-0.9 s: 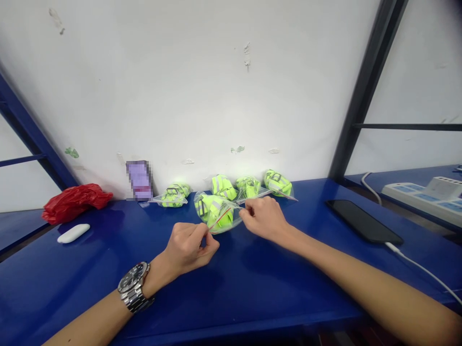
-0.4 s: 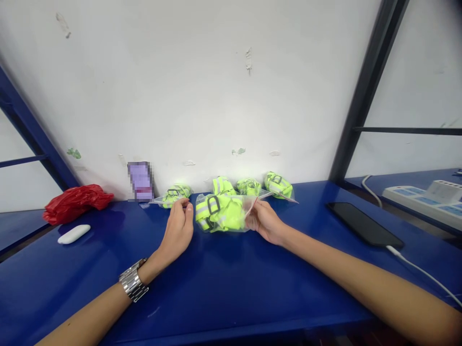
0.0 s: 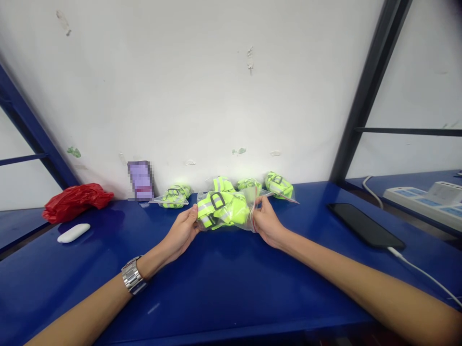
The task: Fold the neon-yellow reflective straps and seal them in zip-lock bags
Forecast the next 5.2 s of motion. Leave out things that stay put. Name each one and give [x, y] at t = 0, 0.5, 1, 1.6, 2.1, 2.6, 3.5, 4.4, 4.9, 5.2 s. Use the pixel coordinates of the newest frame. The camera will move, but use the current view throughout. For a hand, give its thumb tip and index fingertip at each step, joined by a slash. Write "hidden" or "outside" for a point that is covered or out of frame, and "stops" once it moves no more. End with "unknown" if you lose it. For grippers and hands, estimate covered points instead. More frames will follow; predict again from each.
neon-yellow reflective strap with black buckle: [222, 210] [219, 214] [224, 219] [223, 212] [226, 219] [230, 225] [223, 220] [200, 195] [204, 182] [215, 204]
clear zip-lock bag: [225, 210] [218, 213] [220, 217] [216, 213] [181, 185] [196, 183] [248, 174] stops
left hand: [202, 204]/[211, 208] [198, 208]/[197, 217] [199, 212]/[193, 224] [190, 204]/[192, 214] [152, 185]/[158, 191] unknown
right hand: [246, 212]/[254, 203] [242, 206]/[232, 216] [240, 217]/[242, 220] [244, 210]/[248, 217] unknown

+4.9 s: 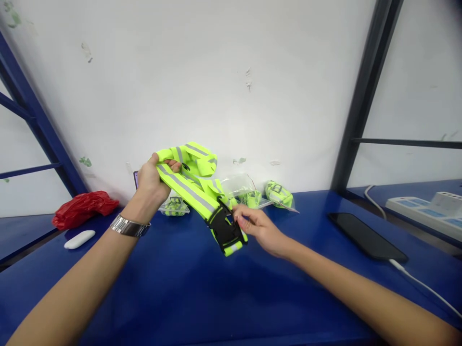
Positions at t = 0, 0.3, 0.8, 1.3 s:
neon-yellow reflective strap with black buckle: [202, 192] [214, 213] [207, 223] [202, 225]
right hand: [236, 216]/[243, 226] [238, 211]/[244, 220] [235, 222]/[235, 231] [231, 249]/[225, 237]

